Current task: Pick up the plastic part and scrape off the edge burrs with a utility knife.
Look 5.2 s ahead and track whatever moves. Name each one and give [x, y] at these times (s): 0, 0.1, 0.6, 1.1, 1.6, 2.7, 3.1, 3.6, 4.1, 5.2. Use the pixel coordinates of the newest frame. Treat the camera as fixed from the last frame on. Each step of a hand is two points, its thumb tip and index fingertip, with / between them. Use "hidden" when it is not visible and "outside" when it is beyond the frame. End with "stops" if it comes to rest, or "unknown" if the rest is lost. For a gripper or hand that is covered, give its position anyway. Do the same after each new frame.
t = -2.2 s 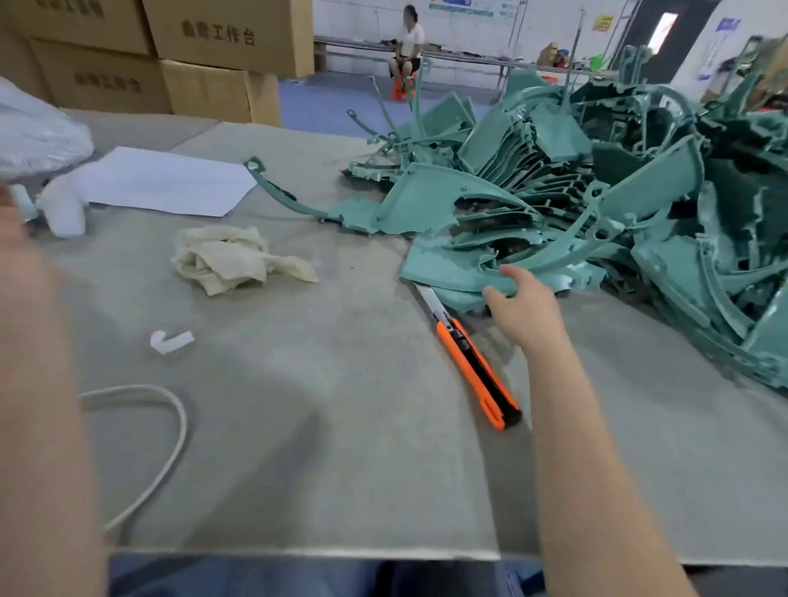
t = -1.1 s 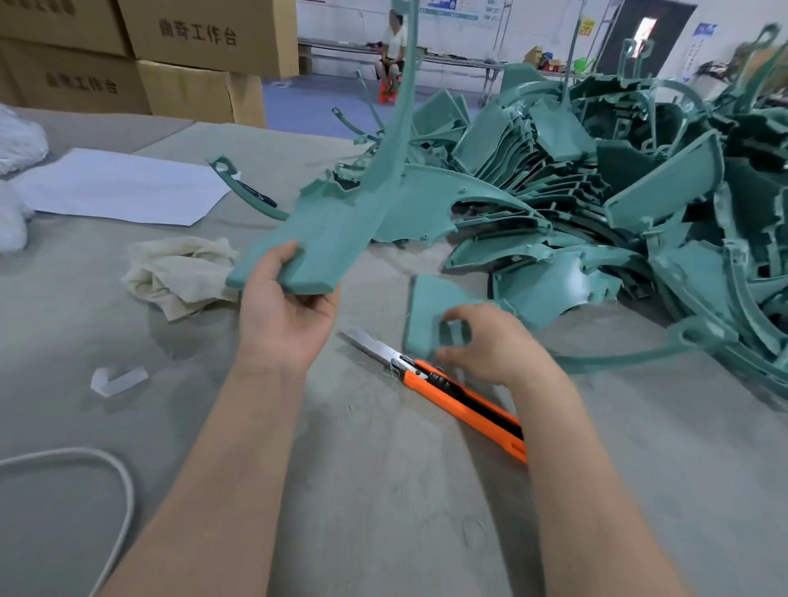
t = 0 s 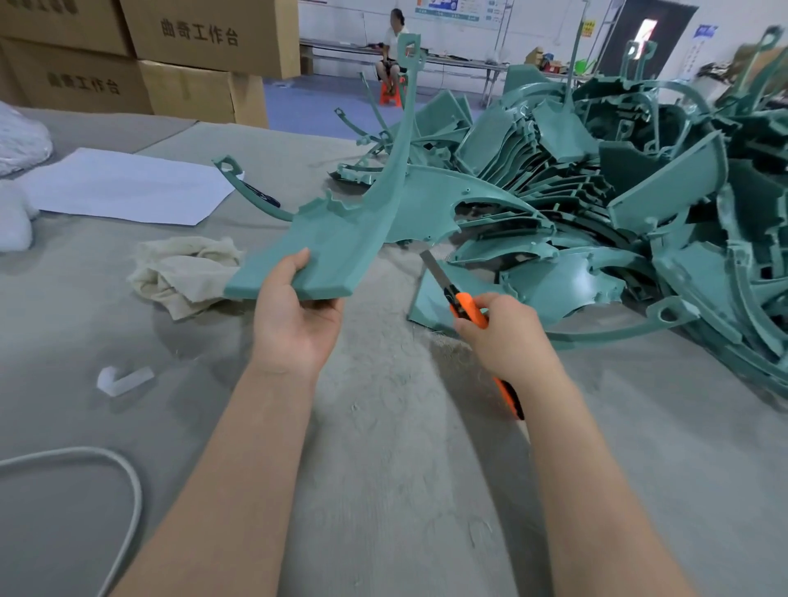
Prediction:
teal curved plastic part: [339, 243] [342, 243] [372, 280] [365, 294] [359, 286] [380, 244] [384, 246] [377, 241] [381, 244] [384, 247]
orange and black utility knife: [480, 335] [483, 329] [552, 267] [554, 269] [532, 276] [472, 289] [474, 290] [422, 304] [458, 299] [403, 305]
left hand: [316, 249]/[310, 239] [323, 253]/[318, 245] [311, 277]/[317, 275] [307, 286]/[319, 289] [302, 283]/[317, 283] [330, 273]/[344, 267] [342, 279]/[343, 266] [329, 276]/[353, 259] [335, 278]/[352, 265] [337, 277]/[350, 270]
right hand: [456, 315]/[464, 315] [464, 298]/[465, 297] [560, 229]/[540, 272] [559, 223]/[544, 291] [524, 231]/[528, 299] [455, 251]/[466, 310] [464, 251]/[474, 311] [401, 274]/[427, 331] [441, 254]/[443, 314] [379, 277]/[403, 331]

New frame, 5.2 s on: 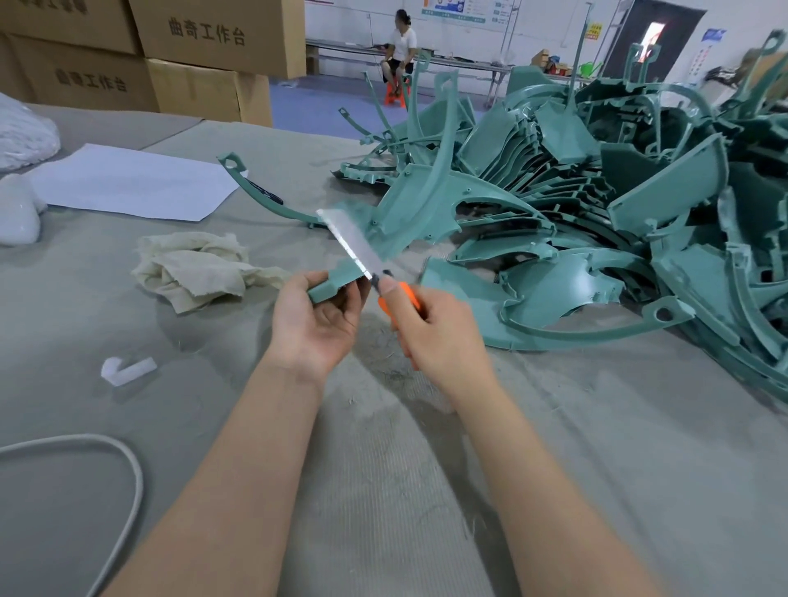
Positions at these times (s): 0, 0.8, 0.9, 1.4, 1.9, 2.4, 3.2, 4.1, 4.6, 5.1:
teal curved plastic part: [384, 244] [389, 243] [389, 242] [380, 242] [383, 233] [384, 237] [382, 232] [376, 234] [382, 234] [371, 227]
orange and black utility knife: [400, 299] [464, 288] [462, 289] [437, 294] [406, 304] [448, 292] [415, 307] [370, 321] [434, 292] [383, 309]
left hand: [337, 273]/[350, 265] [346, 276]/[355, 261] [343, 275]/[352, 261] [338, 270]/[346, 257] [342, 275]/[359, 259] [348, 268]/[356, 250] [336, 270]/[357, 261] [342, 269]/[361, 259] [361, 258]/[381, 247] [345, 263]/[351, 257]
right hand: [378, 273]/[402, 326] [457, 250]/[456, 303] [453, 251]/[454, 304] [423, 259]/[431, 313] [394, 268]/[403, 319] [438, 252]/[437, 309] [400, 271]/[399, 325] [351, 297]/[380, 350] [425, 255]/[417, 308] [377, 274]/[396, 334]

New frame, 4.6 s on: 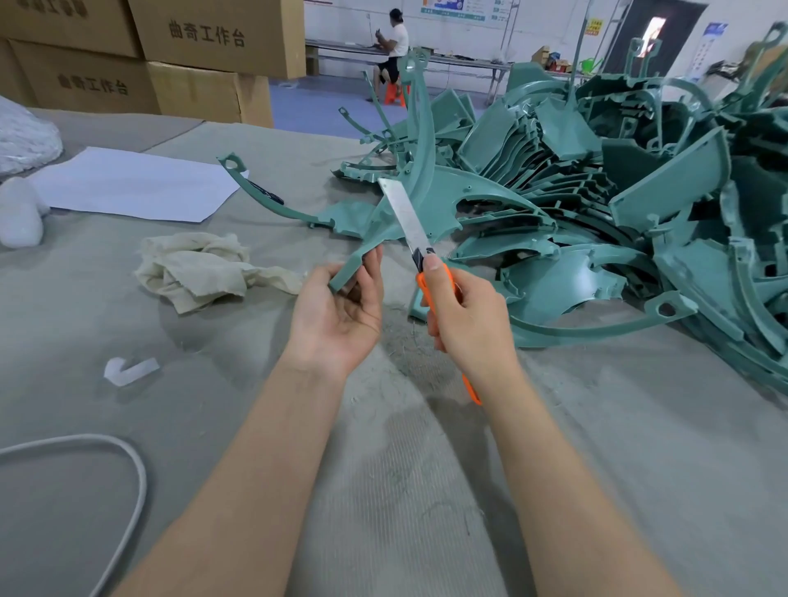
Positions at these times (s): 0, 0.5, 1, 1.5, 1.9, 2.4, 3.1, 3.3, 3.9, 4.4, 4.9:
teal curved plastic part: [382, 231] [371, 225] [369, 229] [375, 227] [370, 229] [389, 226] [383, 256] [378, 269] [376, 285] [373, 291] [374, 263]
orange and black utility knife: [435, 289] [384, 307] [430, 287] [426, 296] [382, 316] [440, 285] [528, 268] [551, 261] [556, 261] [547, 264] [439, 288]
left hand: [362, 256]/[381, 245] [346, 261]/[352, 255] [349, 253]/[365, 243] [354, 252]/[370, 242] [352, 259]/[361, 242] [368, 250]/[389, 235] [331, 260]/[331, 258] [319, 268]/[313, 272] [320, 282]/[314, 283] [319, 289]/[311, 285] [315, 277]/[355, 277]
right hand: [426, 252]/[418, 306] [377, 272]/[397, 331] [422, 251]/[422, 308] [418, 260]/[426, 320] [365, 292]/[393, 339] [433, 248]/[426, 308] [531, 230]/[503, 267] [566, 227]/[536, 274] [572, 221]/[551, 289] [555, 221]/[549, 292] [425, 266]/[455, 318]

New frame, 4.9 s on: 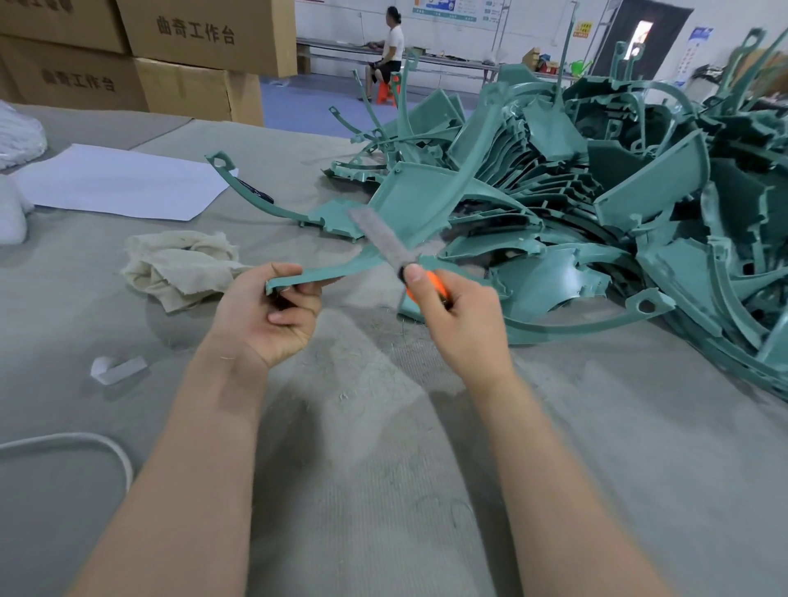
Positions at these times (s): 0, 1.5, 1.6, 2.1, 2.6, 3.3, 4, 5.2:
teal curved plastic part: [363, 261] [392, 271] [369, 249] [376, 244] [376, 247] [367, 232] [363, 246] [369, 248]
orange and black utility knife: [426, 286] [493, 277] [501, 272] [475, 262] [461, 269] [404, 293] [452, 267] [443, 269]
left hand: [304, 275]/[344, 275] [382, 266]/[390, 264] [356, 254]/[364, 252] [360, 271]/[382, 246] [361, 270]/[383, 253] [335, 262]/[360, 250] [342, 265]/[373, 256] [348, 263]/[378, 259]
right hand: [412, 263]/[442, 315] [466, 243]/[456, 249] [500, 223]/[471, 249] [471, 227]/[475, 287] [454, 235]/[463, 297] [383, 274]/[414, 317] [453, 234]/[446, 291] [438, 239]/[432, 293]

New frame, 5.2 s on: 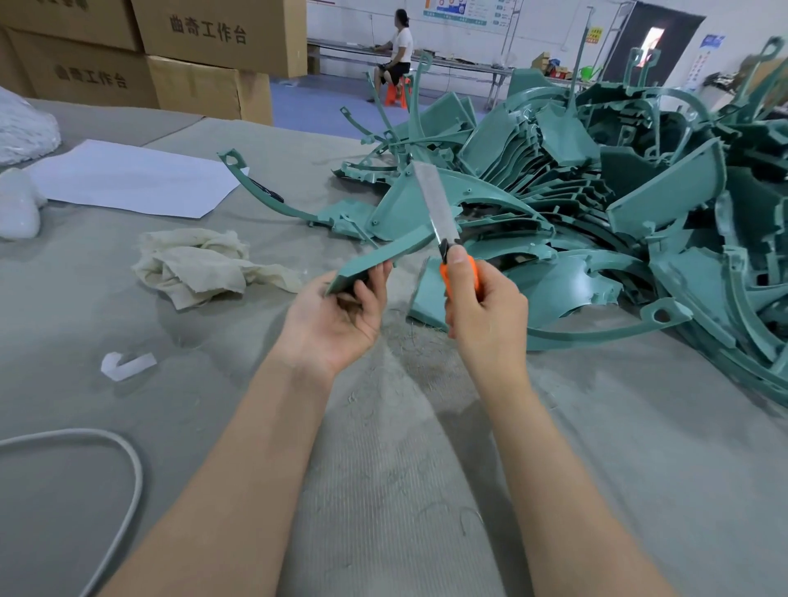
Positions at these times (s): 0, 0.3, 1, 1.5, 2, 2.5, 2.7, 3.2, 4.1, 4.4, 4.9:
teal curved plastic part: [384, 252] [381, 249] [380, 234] [379, 237] [387, 208] [404, 224] [460, 245] [347, 230] [391, 219] [379, 255] [399, 249]
orange and black utility knife: [459, 276] [445, 279] [374, 316] [421, 282] [415, 290] [468, 341] [466, 374] [493, 349] [464, 316] [517, 298] [480, 308]
left hand: [363, 267]/[392, 264] [365, 263]/[392, 257] [353, 262]/[375, 254] [370, 255]/[383, 259] [375, 267]/[382, 279] [383, 237]/[408, 238] [432, 264]/[466, 262] [333, 232]/[347, 217] [378, 245]/[405, 241] [372, 254]/[381, 250] [445, 272]/[443, 274]
right hand: [455, 246]/[446, 299] [442, 245]/[443, 305] [352, 300]/[378, 340] [416, 259]/[412, 303] [408, 268]/[416, 317] [442, 318]/[451, 321] [434, 323]/[424, 314] [444, 330]/[427, 306] [452, 272]/[446, 277] [514, 261]/[508, 262] [447, 273]/[454, 278]

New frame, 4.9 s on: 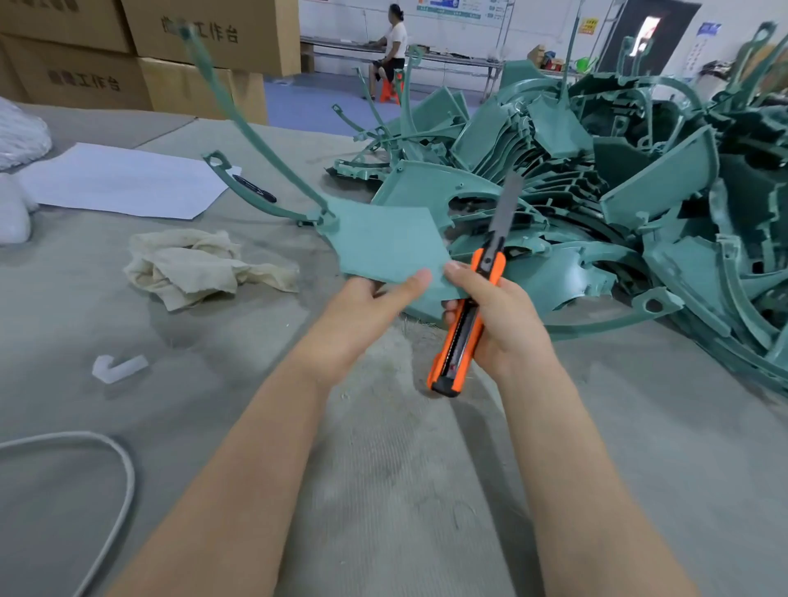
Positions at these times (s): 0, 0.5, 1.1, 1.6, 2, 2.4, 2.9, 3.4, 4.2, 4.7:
teal curved plastic part: [388, 244] [410, 267] [373, 237] [387, 249] [382, 249] [381, 244] [386, 247] [424, 220] [379, 239] [379, 251]
orange and black utility knife: [472, 302] [508, 289] [498, 284] [488, 286] [457, 296] [467, 276] [474, 272] [477, 298] [496, 286] [465, 276]
left hand: [434, 266]/[433, 269] [367, 238]/[387, 245] [345, 261]/[359, 251] [362, 278]/[384, 273] [360, 277]/[381, 268] [368, 271]/[388, 260] [358, 274]/[370, 266] [404, 247]/[406, 246] [352, 262]/[363, 258] [362, 271]/[374, 262]
right hand: [437, 267]/[444, 272] [468, 265]/[467, 258] [494, 238]/[486, 279] [486, 238]/[486, 292] [448, 247]/[460, 302] [458, 241]/[474, 293] [447, 240]/[451, 244] [426, 267]/[437, 290] [501, 227]/[482, 258] [456, 238]/[459, 283]

